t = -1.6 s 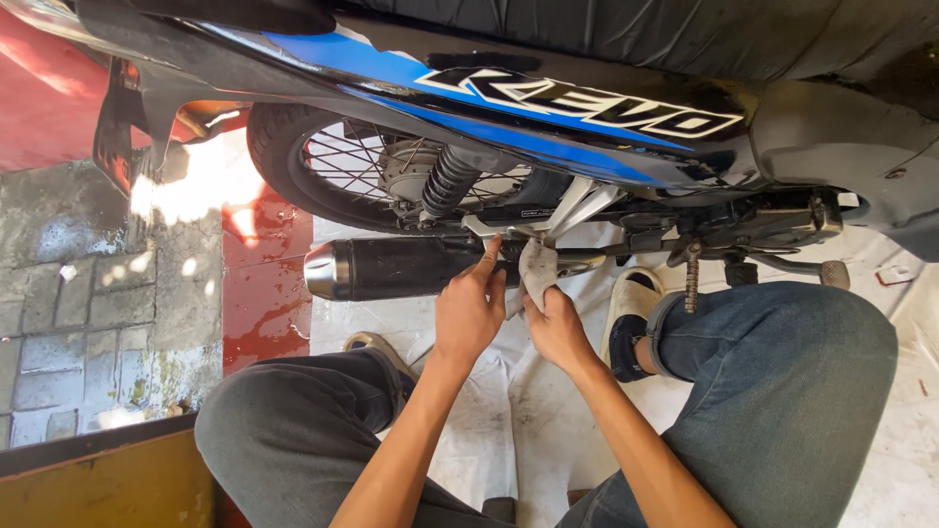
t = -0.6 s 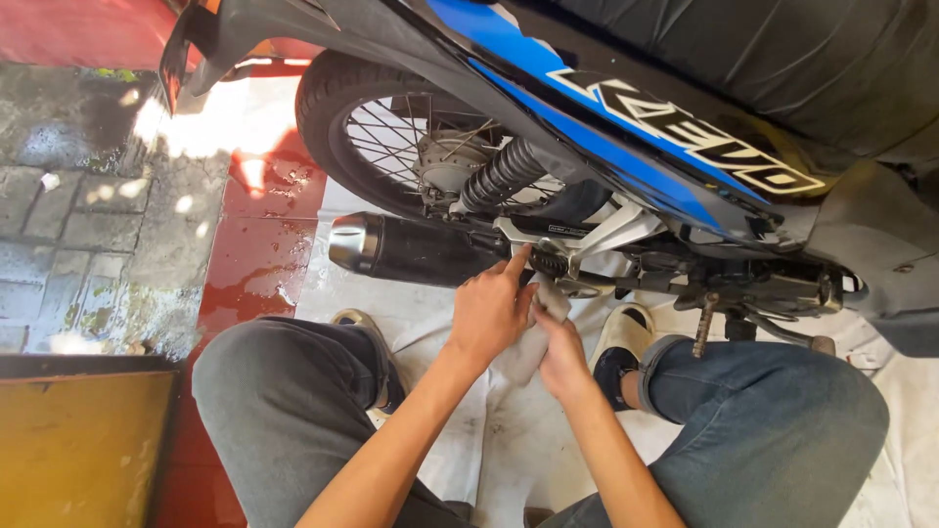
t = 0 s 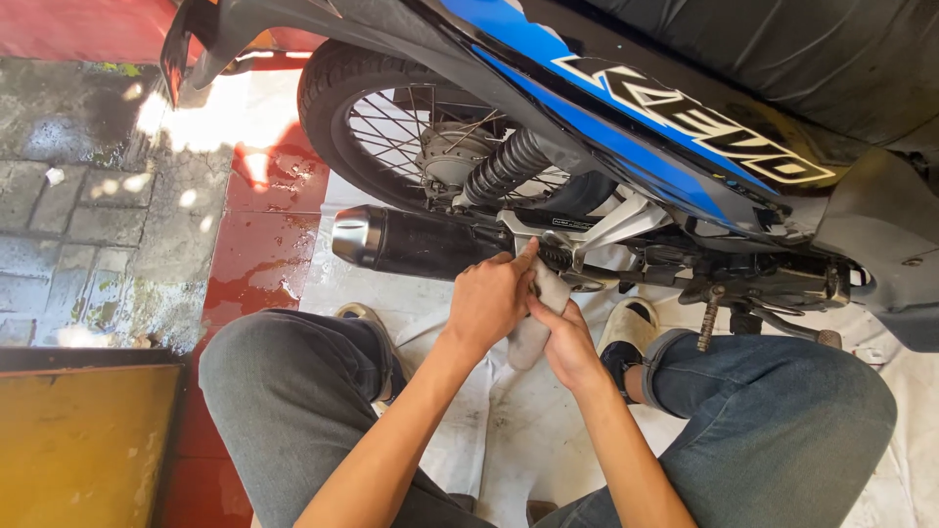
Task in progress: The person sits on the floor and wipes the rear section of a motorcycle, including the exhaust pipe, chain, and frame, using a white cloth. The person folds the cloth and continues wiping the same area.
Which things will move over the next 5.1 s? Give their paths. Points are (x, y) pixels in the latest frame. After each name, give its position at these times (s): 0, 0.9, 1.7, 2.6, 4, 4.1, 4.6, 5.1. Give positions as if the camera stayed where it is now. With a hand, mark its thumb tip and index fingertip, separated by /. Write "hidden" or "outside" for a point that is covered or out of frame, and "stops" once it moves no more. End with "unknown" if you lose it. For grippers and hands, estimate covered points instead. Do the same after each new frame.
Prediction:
white cleaning cloth: (536, 315) (605, 307) (566, 274) (622, 284) (553, 336) (584, 313) (587, 278) (596, 273)
black rubber folding footpeg: (555, 257) (555, 257) (555, 257) (555, 257) (555, 257) (555, 257) (561, 253) (568, 285)
left hand: (528, 279)/(537, 244) (508, 241)/(526, 254) (487, 218)/(525, 241) (515, 221)/(517, 232) (528, 236)/(529, 235) (530, 237)/(531, 235) (545, 244)/(543, 232) (568, 300)/(547, 326)
right hand: (525, 284)/(520, 274) (607, 283)/(602, 268) (549, 296)/(550, 294) (658, 282)/(656, 280) (560, 299)/(546, 302) (607, 291)/(605, 298) (575, 286)/(569, 297) (585, 281)/(580, 291)

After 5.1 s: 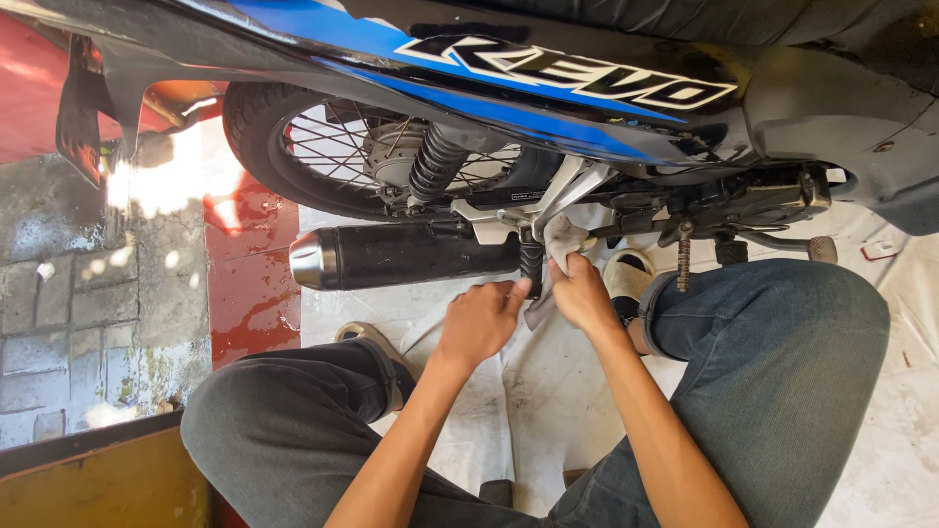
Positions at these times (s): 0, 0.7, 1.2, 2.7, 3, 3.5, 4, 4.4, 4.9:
white cleaning cloth: (562, 246) (560, 249) (523, 235) (619, 267) (565, 228) (567, 254) (583, 250) (567, 251) (565, 248)
black rubber folding footpeg: (531, 265) (534, 270) (534, 270) (534, 270) (534, 270) (533, 270) (518, 244) (512, 232) (512, 232)
left hand: (530, 281)/(519, 310) (526, 318)/(512, 308) (510, 319)/(496, 305) (520, 328)/(499, 301) (523, 324)/(503, 299) (556, 292)/(535, 280) (494, 252)/(505, 261) (518, 250)/(502, 252) (517, 250)/(508, 193)
right hand: (552, 256)/(552, 267) (551, 266)/(551, 282) (518, 270)/(519, 237) (622, 268)/(623, 276) (556, 269)/(554, 258) (554, 260)/(557, 266) (583, 250)/(583, 255) (568, 247)/(570, 261) (564, 246)/(567, 263)

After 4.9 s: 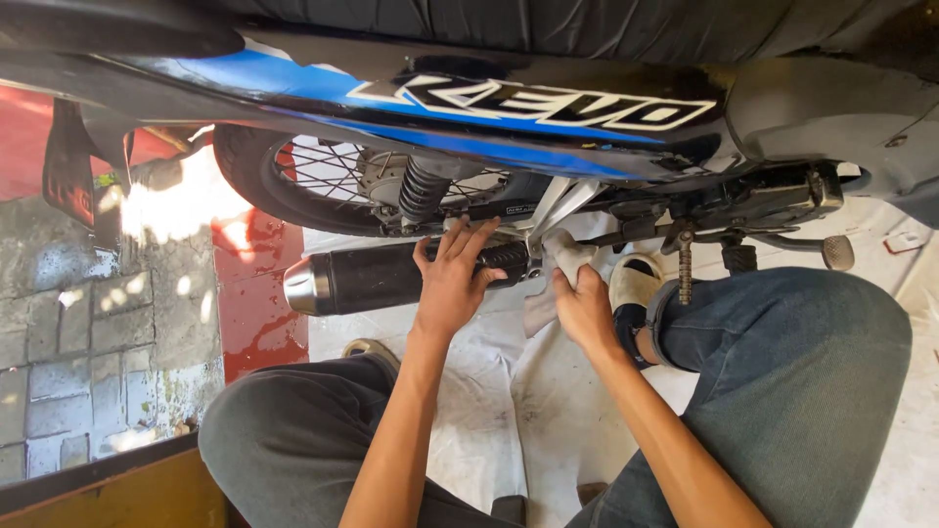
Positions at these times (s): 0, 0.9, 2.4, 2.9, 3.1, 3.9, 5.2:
white cleaning cloth: (560, 267) (539, 270) (507, 371) (522, 334) (522, 327) (531, 305) (585, 269)
left hand: (508, 274)/(497, 219) (489, 284)/(472, 258) (508, 302)/(486, 267) (497, 332)/(474, 304) (482, 323)/(443, 286) (512, 300)/(494, 274) (484, 275)/(481, 259)
right hand: (559, 266)/(564, 282) (533, 293)/(533, 298) (495, 323)/(480, 298) (494, 332)/(508, 323) (505, 329)/(518, 319) (517, 322)/(525, 326) (570, 257)/(585, 263)

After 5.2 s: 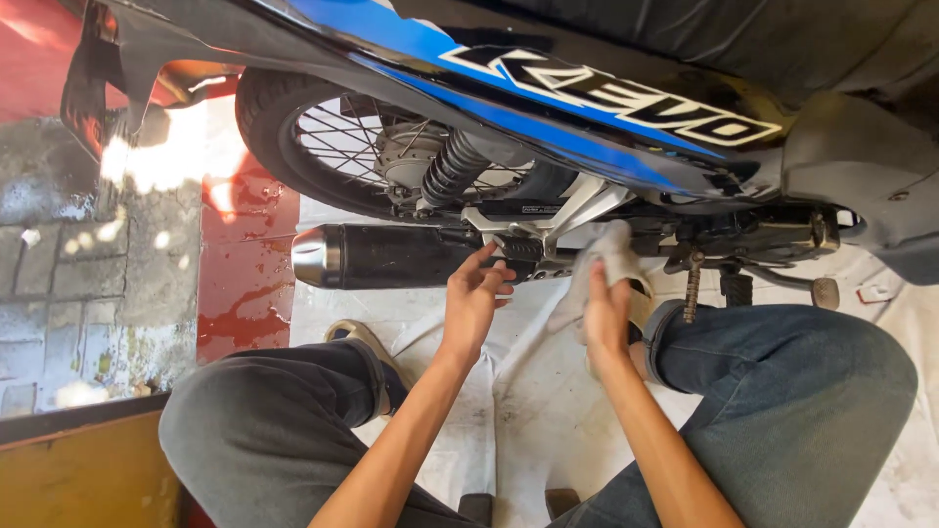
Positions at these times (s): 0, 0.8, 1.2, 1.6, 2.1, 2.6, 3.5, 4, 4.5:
white cleaning cloth: (599, 270) (597, 228) (583, 237) (634, 241) (624, 226) (627, 239) (593, 232) (602, 207) (587, 277)
left hand: (500, 265)/(495, 249) (512, 279)/(496, 250) (518, 282)/(497, 247) (521, 285)/(498, 244) (515, 295)/(495, 245) (514, 295)/(492, 249) (519, 291)/(495, 251) (515, 292)/(489, 249) (514, 281)/(496, 241)
right hand: (588, 256)/(597, 264) (578, 247)/(589, 278) (560, 273)/(560, 274) (622, 239)/(621, 241) (599, 243)/(611, 248) (610, 252)/(619, 234) (577, 240)/(587, 259) (583, 237)/(590, 246) (584, 269)/(591, 265)

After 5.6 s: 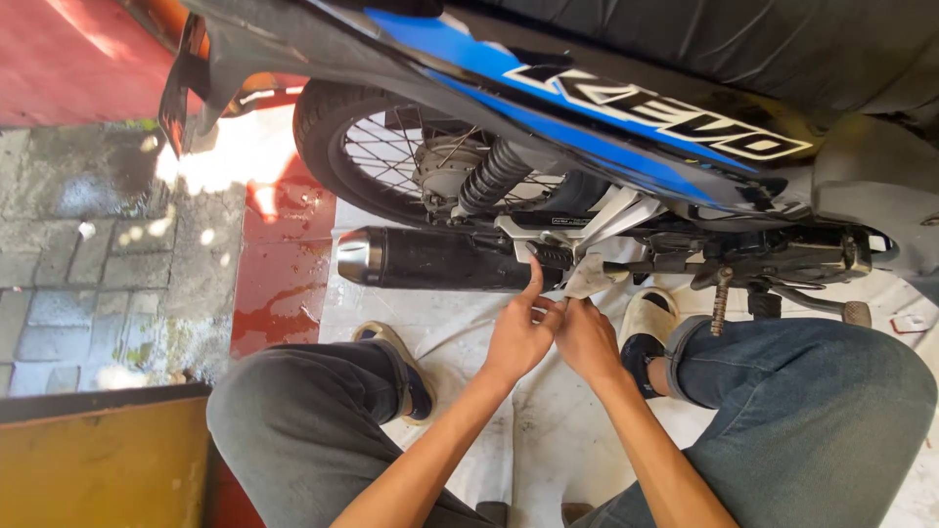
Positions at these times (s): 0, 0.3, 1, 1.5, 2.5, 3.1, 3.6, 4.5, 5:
white cleaning cloth: (587, 279) (591, 272) (508, 283) (641, 276) (644, 281) (636, 294) (578, 271) (561, 388) (563, 356)
black rubber folding footpeg: (553, 257) (553, 257) (553, 257) (553, 257) (578, 298) (577, 283) stops
left hand: (560, 307)/(535, 261) (558, 307)/(537, 256) (453, 229)/(442, 211) (472, 242)/(449, 220) (561, 316)/(552, 276) (575, 366)/(558, 299) (540, 339)/(524, 301) (552, 290)/(598, 341) (569, 353)/(562, 358)
right hand: (550, 308)/(561, 314) (534, 308)/(536, 300) (504, 294)/(504, 291) (625, 287)/(638, 288) (697, 262)/(668, 261) (656, 264)/(635, 268) (562, 321)/(572, 316) (553, 379)/(542, 380) (575, 367)/(568, 334)

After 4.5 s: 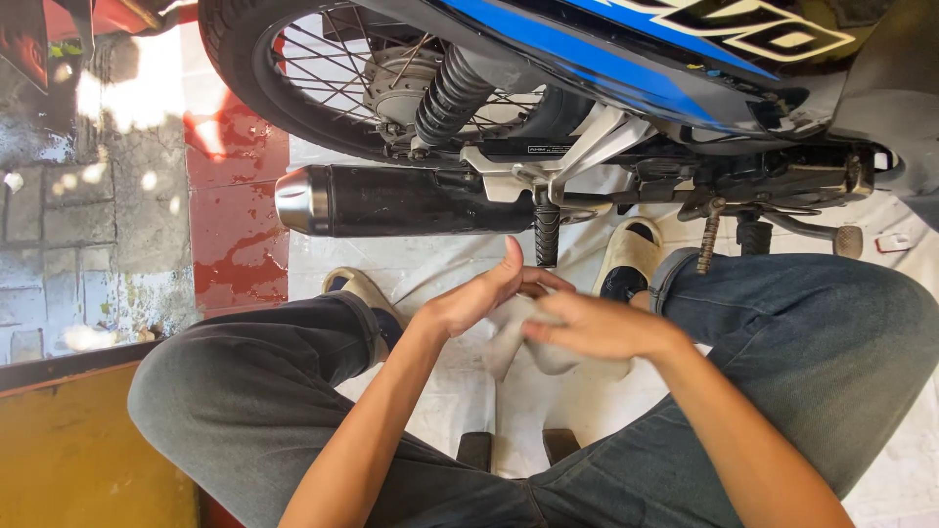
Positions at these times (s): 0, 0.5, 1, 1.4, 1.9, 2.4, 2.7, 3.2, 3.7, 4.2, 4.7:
white cleaning cloth: (531, 337) (535, 304) (540, 282) (527, 286) (541, 279) (529, 272) (544, 271) (547, 259) (537, 259) (547, 266) (546, 262)
left hand: (517, 232)/(571, 285) (542, 300)/(535, 306) (537, 250)/(540, 265) (523, 260)/(522, 273) (530, 248)/(530, 269) (523, 242)/(524, 261) (531, 242)/(528, 260) (524, 227)/(523, 245) (519, 225)/(514, 244) (524, 237)/(514, 252) (523, 239)/(509, 254)
right hand: (521, 329)/(514, 330) (546, 314)/(541, 280) (566, 255)/(560, 247) (550, 258)/(558, 282) (564, 245)/(569, 269) (552, 238)/(555, 257) (563, 233)/(566, 250) (570, 219)/(573, 237) (558, 219)/(560, 238) (559, 227)/(558, 243) (563, 234)/(562, 252)

